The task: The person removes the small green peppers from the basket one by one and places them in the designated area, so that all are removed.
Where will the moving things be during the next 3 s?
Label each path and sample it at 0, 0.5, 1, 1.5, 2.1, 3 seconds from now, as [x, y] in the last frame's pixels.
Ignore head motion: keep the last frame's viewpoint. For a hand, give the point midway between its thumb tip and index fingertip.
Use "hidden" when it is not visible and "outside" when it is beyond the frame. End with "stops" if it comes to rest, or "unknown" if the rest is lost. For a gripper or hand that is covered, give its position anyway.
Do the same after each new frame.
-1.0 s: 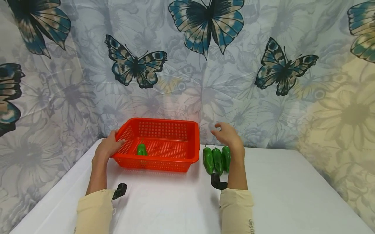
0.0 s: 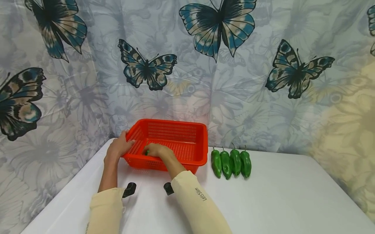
small green pepper: [146, 153] [148, 148] [159, 126] [192, 117] [252, 133] [255, 166]
right hand: [149, 157] [150, 153] [165, 128] [200, 119] [260, 132] [265, 165]

